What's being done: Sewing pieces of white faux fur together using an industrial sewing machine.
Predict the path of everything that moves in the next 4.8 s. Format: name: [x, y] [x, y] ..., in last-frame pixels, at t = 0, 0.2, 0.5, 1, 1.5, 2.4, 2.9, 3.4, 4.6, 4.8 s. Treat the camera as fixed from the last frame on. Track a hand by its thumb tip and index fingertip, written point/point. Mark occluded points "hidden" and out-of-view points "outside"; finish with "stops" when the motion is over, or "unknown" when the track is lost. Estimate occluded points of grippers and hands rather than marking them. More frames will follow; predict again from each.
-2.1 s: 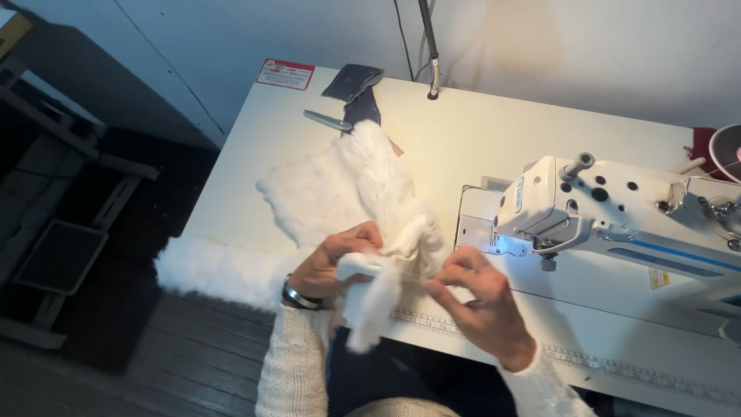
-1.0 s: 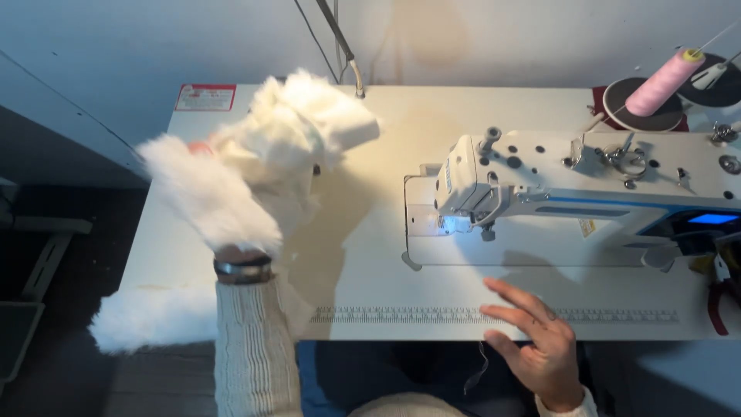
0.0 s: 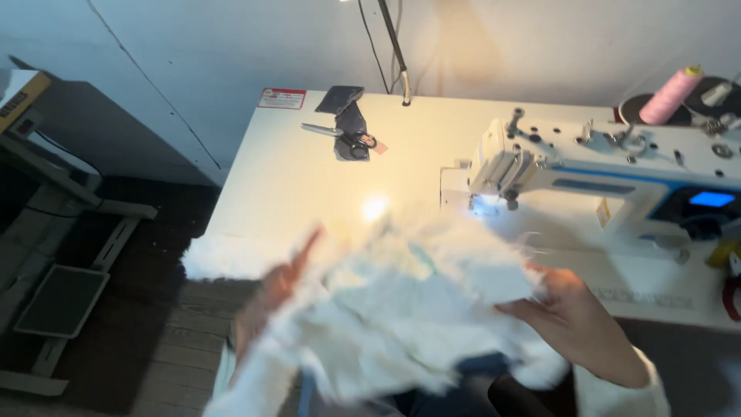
white faux fur panel of sewn strips: [405, 303] [443, 366] [457, 386] [447, 315] [404, 253] [382, 240] [394, 250] [391, 251] [392, 242] [391, 241]
left hand: [249, 348]/[287, 258] [292, 389]/[346, 325] [324, 342]/[359, 336] [360, 315]/[358, 282] [335, 213]/[332, 186] [359, 210]/[371, 202] [411, 216]/[405, 215] [416, 214]/[416, 202] [429, 204]/[432, 202] [453, 178]/[463, 165]
right hand: [503, 303]/[495, 283] [506, 360]/[500, 341] [512, 369]/[502, 358] [507, 315]/[501, 300] [460, 239]/[463, 232] [481, 208]/[483, 213] [471, 222]/[472, 216] unknown

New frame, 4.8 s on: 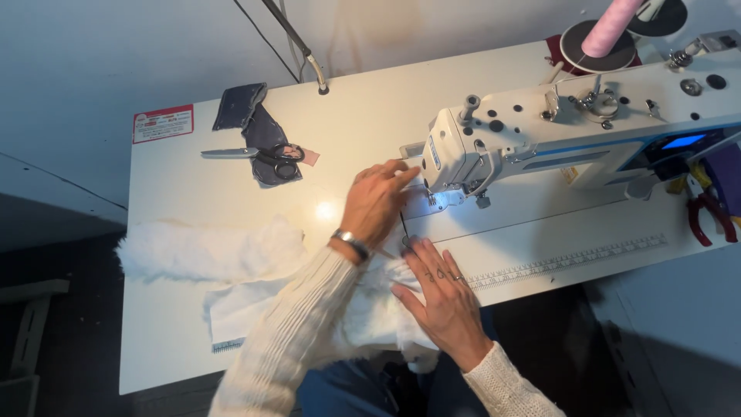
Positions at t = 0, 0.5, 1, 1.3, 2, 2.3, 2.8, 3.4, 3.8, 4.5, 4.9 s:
white faux fur panel of sewn strips: [365, 307] [365, 307] [365, 307] [365, 307] [365, 307] [365, 307] [361, 328] [375, 366] [425, 397] [481, 341] [436, 296]
left hand: [409, 192]/[417, 174] [407, 189]/[407, 195] [420, 202]/[425, 210] [413, 213]/[406, 226] [346, 161]/[349, 164] [282, 147]/[293, 128] [290, 362]/[264, 359] [287, 376]/[273, 388] [345, 384]/[343, 364] [390, 263]/[396, 256] [381, 300]/[379, 261]
right hand: [396, 290]/[408, 254] [399, 289]/[410, 253] [399, 290]/[410, 254] [400, 288]/[411, 254] [397, 290]/[407, 252] [399, 296]/[407, 260] [404, 275]/[416, 251] [408, 295]/[431, 253] [484, 357]/[536, 313] [552, 384]/[574, 356] [552, 305]/[558, 281]

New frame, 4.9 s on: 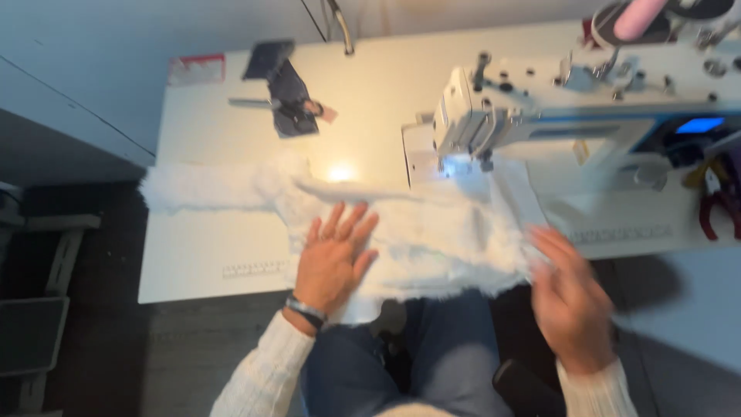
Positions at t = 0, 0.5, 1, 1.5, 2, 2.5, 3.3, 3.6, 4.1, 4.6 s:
white faux fur panel of sewn strips: [423, 243] [395, 234] stops
white faux fur strip: [226, 186] [226, 186] [223, 156] [443, 297] [429, 218] [402, 180] [395, 174] [391, 159] [403, 172] [396, 174]
left hand: [374, 258]/[375, 219] [305, 226]/[302, 192] [210, 180]/[190, 155] [398, 330]/[402, 325] [311, 235]/[319, 222] [286, 198]/[302, 176] [283, 217]/[277, 188] [300, 212]/[295, 184] [310, 207]/[303, 182] [307, 215]/[288, 174]
right hand: [539, 265]/[546, 240] [472, 211]/[480, 177] [493, 266]/[497, 242] [454, 279]/[447, 253] [515, 208]/[530, 184] [516, 179]/[527, 178] [514, 179]/[527, 172] [520, 178]/[535, 173] [531, 179]/[544, 175] [529, 189]/[543, 181]

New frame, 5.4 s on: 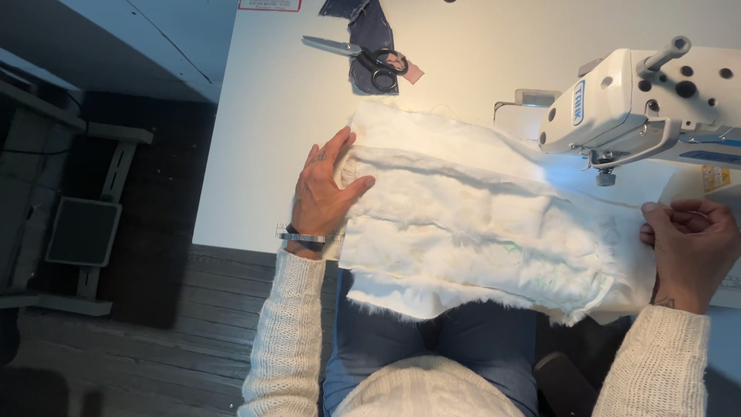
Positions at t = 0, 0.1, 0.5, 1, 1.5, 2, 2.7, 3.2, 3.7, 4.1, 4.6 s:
white faux fur strip: [480, 151] [480, 150] [483, 149] [485, 149] [486, 147] [487, 147] [509, 183] [480, 212] [471, 208] [433, 200] [445, 128]
left hand: [371, 185]/[348, 131] [371, 184]/[347, 131] [372, 183]/[353, 134] [374, 182]/[355, 134] [375, 181]/[356, 134] [371, 175]/[356, 129] [317, 130]/[323, 126] [317, 162]/[326, 159] [333, 185]/[319, 153] [364, 151]/[354, 109] [313, 107]/[304, 93]
right hand: [651, 207]/[677, 206] [651, 206]/[676, 205] [648, 206]/[671, 205] [647, 206]/[670, 205] [645, 206]/[668, 206] [649, 203]/[669, 202] [738, 226]/outside [670, 219]/[686, 216] [638, 227]/[667, 218] [432, 245]/[459, 189] [471, 134]/[477, 109]

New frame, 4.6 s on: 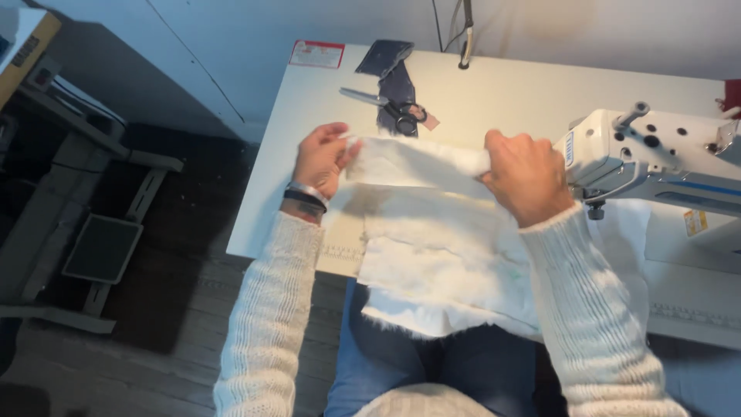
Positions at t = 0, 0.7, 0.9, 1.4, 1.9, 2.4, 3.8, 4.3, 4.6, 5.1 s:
white faux fur panel of sewn strips: [469, 261] [469, 261] [469, 261] [469, 261] [450, 263] [449, 260] [456, 259] stops
white faux fur strip: [463, 168] [517, 188] [526, 188] [506, 184] stops
left hand: [350, 141]/[342, 129] [382, 174]/[384, 167] [375, 176]/[373, 171] [387, 187]/[385, 184] [391, 187]/[389, 183] [394, 186]/[392, 181] [395, 179]/[391, 177] stops
right hand: [486, 176]/[491, 155] [420, 172]/[416, 171] [443, 133]/[437, 126] [403, 163]/[401, 164] [405, 170]/[400, 171] [403, 177]/[400, 173] [406, 189]/[400, 174] [409, 182]/[405, 178] stops

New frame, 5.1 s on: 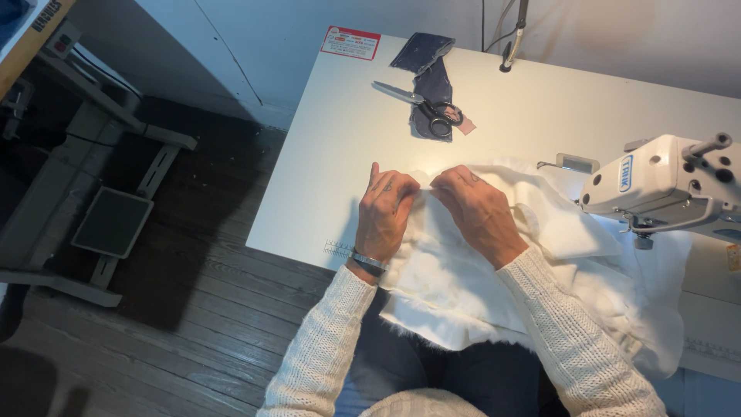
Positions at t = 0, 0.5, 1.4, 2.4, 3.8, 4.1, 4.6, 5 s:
white faux fur panel of sewn strips: [484, 278] [571, 365] [453, 383] [483, 348] [467, 380] [467, 382] [464, 381] [471, 389]
white faux fur strip: [546, 208] [550, 315] [495, 353] [505, 304] [491, 327] [492, 330] [483, 328] [491, 332]
left hand: [419, 192]/[417, 187] [398, 257]/[404, 247] [548, 285]/[552, 283] [536, 295]/[549, 272] [519, 289]/[523, 261] [515, 292]/[537, 293] [511, 295]/[519, 286] [511, 291]/[514, 291]
right hand: [438, 190]/[435, 187] [431, 272]/[420, 270] [548, 304]/[544, 302] [543, 298]/[557, 285] [525, 301]/[526, 291] [519, 304]/[526, 294] [512, 306]/[531, 306] [524, 310]/[524, 302]

